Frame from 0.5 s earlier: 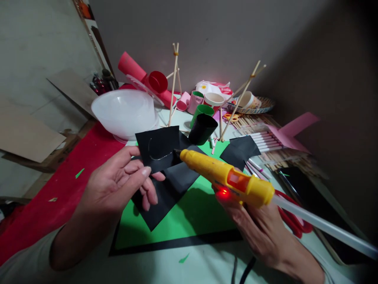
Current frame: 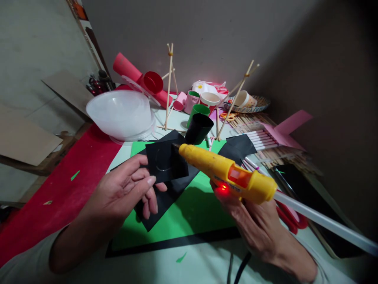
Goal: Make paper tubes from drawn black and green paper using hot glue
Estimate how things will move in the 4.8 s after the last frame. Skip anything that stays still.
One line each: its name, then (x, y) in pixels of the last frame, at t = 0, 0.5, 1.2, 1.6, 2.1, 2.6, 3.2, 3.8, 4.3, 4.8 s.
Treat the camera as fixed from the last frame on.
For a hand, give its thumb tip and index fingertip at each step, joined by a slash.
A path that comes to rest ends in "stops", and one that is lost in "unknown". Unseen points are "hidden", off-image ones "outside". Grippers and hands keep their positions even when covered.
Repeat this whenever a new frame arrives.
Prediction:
yellow hot glue gun: (230, 174) (221, 190) (206, 196) (209, 192) (217, 176) (224, 174) (206, 191) (233, 162) (210, 194) (223, 199)
small black paper square: (167, 160) (169, 164) (161, 155) (158, 150) (157, 151) (169, 163) (165, 164) (151, 143) (130, 132) (146, 142)
left hand: (158, 174)/(154, 163) (161, 178)/(156, 180) (152, 169)/(144, 168) (151, 169)/(139, 163) (152, 168)/(139, 165) (161, 176)/(151, 170) (161, 176)/(153, 172) (149, 159)/(139, 154) (134, 150)/(127, 149) (148, 159)/(141, 157)
right hand: (217, 191)/(213, 197) (219, 224)/(209, 204) (206, 205)/(208, 221) (206, 203)/(201, 214) (218, 196)/(208, 199) (221, 186)/(208, 203) (202, 206)/(213, 218) (226, 165)/(200, 183) (207, 177)/(197, 222) (225, 198)/(229, 230)

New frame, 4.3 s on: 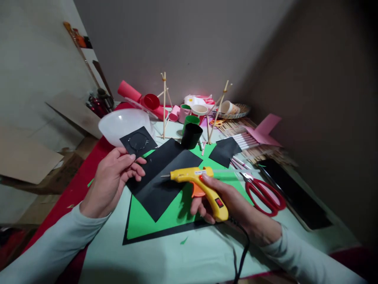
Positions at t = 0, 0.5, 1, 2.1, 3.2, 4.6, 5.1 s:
yellow hot glue gun: (200, 181) (211, 186) (206, 195) stops
small black paper square: (138, 142) (151, 149) (160, 156) (157, 166) (160, 157) (162, 175) (164, 172)
black paper tube with purple drawing: (191, 136) (191, 136) (191, 136) (185, 165) (179, 179) (182, 170) (183, 171)
left hand: (142, 156)/(136, 155) (154, 161)/(147, 161) (159, 167)/(150, 164) (162, 178)/(160, 167) (164, 176)/(155, 161) (169, 169)/(168, 158) (170, 175)/(169, 154)
right hand: (199, 172)/(194, 207) (215, 187)/(221, 214) (199, 140)/(195, 136) (207, 181)/(199, 186) (196, 189)/(187, 191) (188, 187)/(190, 188) (183, 187)/(180, 182)

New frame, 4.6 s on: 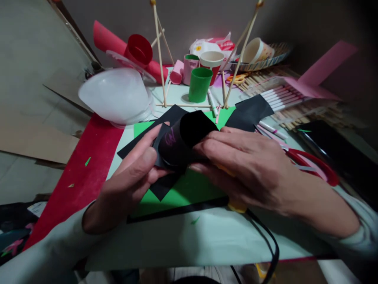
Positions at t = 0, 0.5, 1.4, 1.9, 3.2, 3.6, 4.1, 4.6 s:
small black paper square: (161, 150) (164, 145) (179, 201) (172, 206) hidden (200, 204) (160, 199) hidden
black paper tube with purple drawing: (186, 140) (188, 143) (199, 176) (192, 186) hidden (181, 184) (176, 186) (165, 188)
left hand: (165, 140)/(168, 128) (168, 149)/(170, 123) (189, 178)/(200, 162) (167, 170)/(166, 147) unknown
right hand: (195, 164)/(199, 165) (189, 163)/(186, 158) (205, 197)/(207, 199) (195, 202)/(193, 196) (235, 164)/(220, 160) (211, 203)/(196, 196) (193, 216)/(180, 187) (157, 228)/(141, 197)

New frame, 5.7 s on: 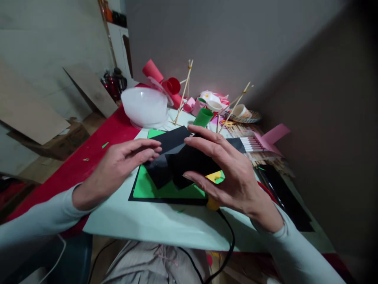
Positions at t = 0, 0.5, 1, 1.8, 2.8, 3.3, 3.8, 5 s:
small black paper square: (175, 170) (187, 156) (194, 162) (203, 170) (202, 162) (202, 160) (203, 155) hidden
black paper tube with purple drawing: (195, 162) (209, 158) (196, 166) (178, 177) (188, 144) (183, 145) (185, 155) (192, 158)
left hand: (158, 147)/(163, 144) (189, 133)/(210, 138) unknown
right hand: (187, 175)/(184, 143) (201, 181)/(213, 132) (238, 165)/(243, 123) (212, 160)/(210, 168) (205, 164)/(210, 157) (205, 169)/(201, 157) (204, 170)/(201, 153) (209, 171)/(211, 139)

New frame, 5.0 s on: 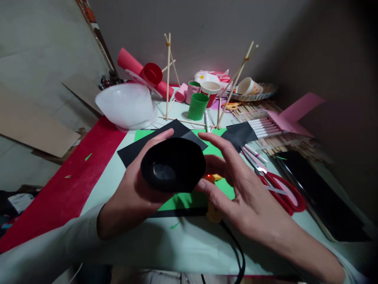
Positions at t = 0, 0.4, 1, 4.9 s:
small black paper square: hidden (168, 185) (178, 189) (164, 184)
black paper tube with purple drawing: (173, 165) (191, 172) (196, 166) (178, 157)
right hand: (196, 180)/(198, 134) (182, 204)/(160, 167) (193, 175)/(184, 148) (184, 189)/(180, 134)

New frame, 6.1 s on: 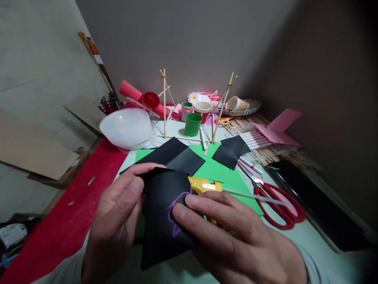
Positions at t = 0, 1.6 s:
small black paper square: (159, 174) (179, 178)
black paper tube with purple drawing: (168, 217) (152, 212)
left hand: (146, 174)/(158, 167) (161, 167)/(173, 169)
right hand: (203, 247)/(185, 244) (199, 180)/(194, 179)

